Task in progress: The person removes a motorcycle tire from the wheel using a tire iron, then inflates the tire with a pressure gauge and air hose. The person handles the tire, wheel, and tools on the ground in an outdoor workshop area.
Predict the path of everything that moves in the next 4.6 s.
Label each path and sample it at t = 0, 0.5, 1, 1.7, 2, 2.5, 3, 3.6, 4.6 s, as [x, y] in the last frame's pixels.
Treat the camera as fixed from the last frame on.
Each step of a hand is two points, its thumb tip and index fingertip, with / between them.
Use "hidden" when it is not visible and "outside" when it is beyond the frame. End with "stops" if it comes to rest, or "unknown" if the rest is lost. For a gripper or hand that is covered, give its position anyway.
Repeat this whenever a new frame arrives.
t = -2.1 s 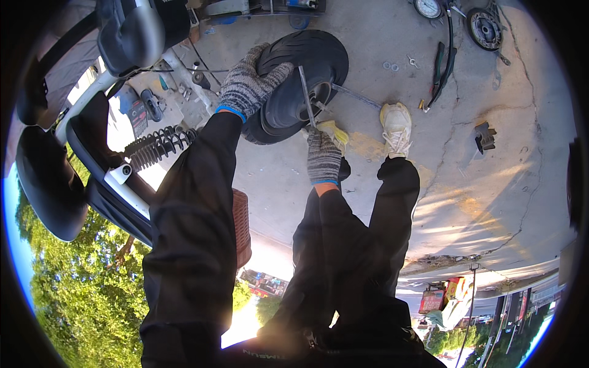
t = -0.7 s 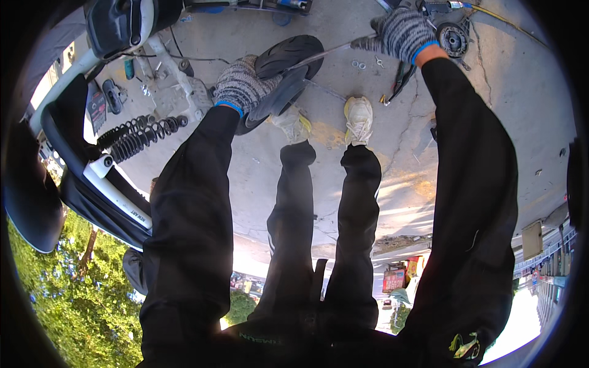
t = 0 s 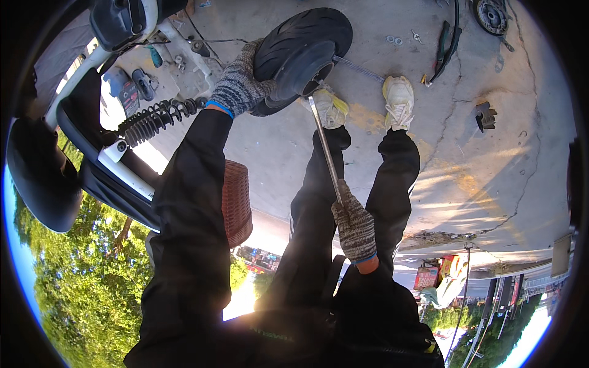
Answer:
long steel tire iron: [326, 152] [297, 143] [336, 111] [290, 68] [313, 75] [355, 89] [346, 11] [340, 99] [311, 74]
left hand: [275, 85]/[257, 43] [281, 75]/[250, 58] [284, 56]/[253, 36] [290, 32]/[278, 10] [297, 39]/[276, 17] [303, 71]/[276, 43] [303, 61]/[276, 43] [306, 48]/[278, 34] [308, 42]/[280, 28]
right hand: [336, 207]/[340, 184] [322, 196]/[323, 174] [334, 161]/[331, 155] [272, 102]/[264, 108] [313, 121]/[315, 114] [382, 130]/[383, 117] outside [340, 137]/[336, 142] [288, 99]/[289, 100]

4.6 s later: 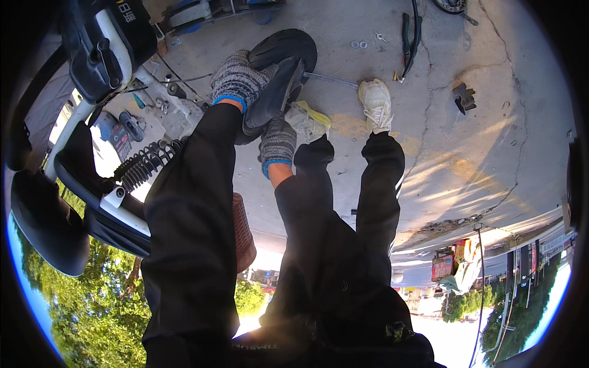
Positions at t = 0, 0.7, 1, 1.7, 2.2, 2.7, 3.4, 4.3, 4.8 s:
black scooter wheel with tire: [274, 83] [281, 84] [283, 77] [290, 95] [297, 109] [292, 98] [286, 90] [282, 99] [276, 81]
long steel tire iron: [288, 92] [335, 42] [440, 76] [353, 66] [365, 51] [333, 68] [490, 79] [493, 62] [493, 62]
second steel tire iron: [331, 79] [331, 79] [331, 79] [336, 87] [359, 91] [330, 102] [479, 78] [487, 69] [487, 69]
left hand: [278, 64]/[250, 53] [271, 104]/[251, 77] [278, 86]/[251, 64] [286, 115]/[263, 87] [274, 159]/[251, 141] [303, 117]/[275, 92] [290, 114]/[257, 85] [254, 141]/[247, 129] [234, 108]/[235, 101]
right hand: [270, 120]/[271, 120] outside [435, 101]/[429, 111] [355, 96]/[359, 92] [369, 89]/[368, 84] [346, 109]/[349, 106] [474, 93]/[471, 97] [316, 71]/[321, 52] [320, 77]/[331, 56]

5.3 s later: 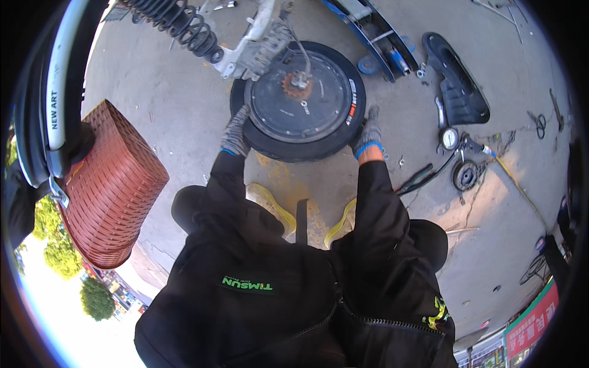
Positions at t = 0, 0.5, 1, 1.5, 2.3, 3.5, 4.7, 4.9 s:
left hand: [245, 109]/[251, 107] [239, 106]/[255, 105] [235, 105]/[247, 110] [242, 100]/[241, 116] [251, 102]/[236, 121] [246, 91]/[256, 97] [238, 85]/[254, 85] [235, 98]/[223, 102]
right hand: [377, 106]/[352, 112] [353, 91]/[358, 115] [348, 92]/[362, 115] [344, 89]/[367, 108] [336, 101]/[362, 118] [341, 80]/[345, 87] [348, 78]/[351, 95] [375, 80]/[380, 85]

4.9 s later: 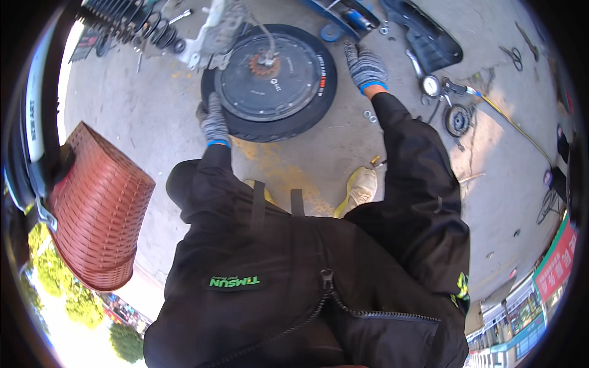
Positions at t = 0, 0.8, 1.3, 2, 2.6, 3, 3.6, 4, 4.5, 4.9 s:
left hand: [212, 94]/[201, 103] [287, 137]/[257, 105] [304, 134]/[276, 107] [299, 135]/[281, 107] [297, 138]/[281, 108] [298, 138]/[281, 108] [321, 162]/[316, 146] [324, 176]/[319, 161] [321, 166]/[313, 150] [315, 154]/[310, 134]
right hand: [345, 44]/[351, 49] [295, 100]/[311, 89] [319, 98]/[323, 94] [311, 106]/[317, 94] [313, 108]/[316, 93] [314, 104]/[316, 94] [314, 107]/[316, 92] [312, 108]/[318, 97] [327, 105]/[329, 96] [382, 90]/[388, 86]

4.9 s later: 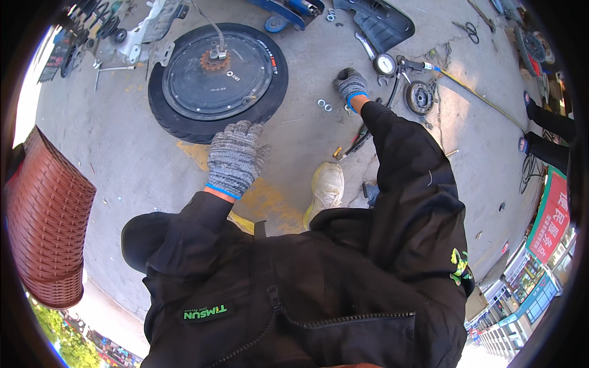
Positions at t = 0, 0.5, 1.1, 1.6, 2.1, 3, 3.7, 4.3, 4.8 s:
tire inflator with pressure gauge and hose: [386, 64] [391, 66] [387, 65] [394, 83] [343, 79] [339, 67] [354, 70] [361, 73] [365, 86]
left hand: [266, 148]/[258, 126] [258, 132]/[250, 102] [252, 129]/[244, 99] [252, 128]/[244, 96] [253, 126]/[243, 93] [255, 128]/[246, 94] [251, 108]/[262, 93] [244, 106]/[254, 93] [257, 105]/[262, 94]
right hand: [334, 82]/[340, 77] [346, 154]/[341, 150] [349, 94]/[346, 81] [320, 93]/[320, 75] [273, 97]/[274, 86] [269, 100]/[270, 93] [265, 105]/[266, 83] [362, 89]/[370, 68] [395, 121]/[390, 99]

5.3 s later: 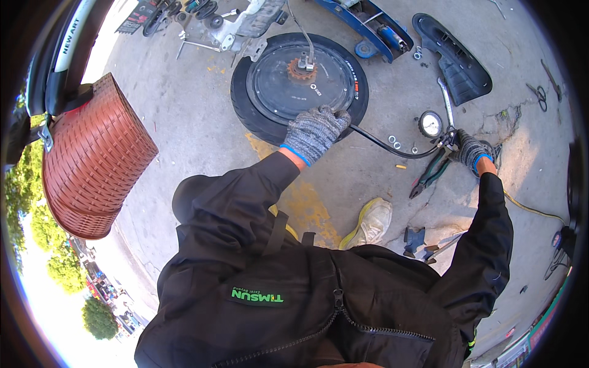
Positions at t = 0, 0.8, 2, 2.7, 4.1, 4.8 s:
right hand: [452, 159]/[459, 136] [451, 149]/[455, 130] [452, 148]/[455, 125] [451, 147]/[453, 129] [453, 149]/[455, 128] [449, 145]/[451, 127]

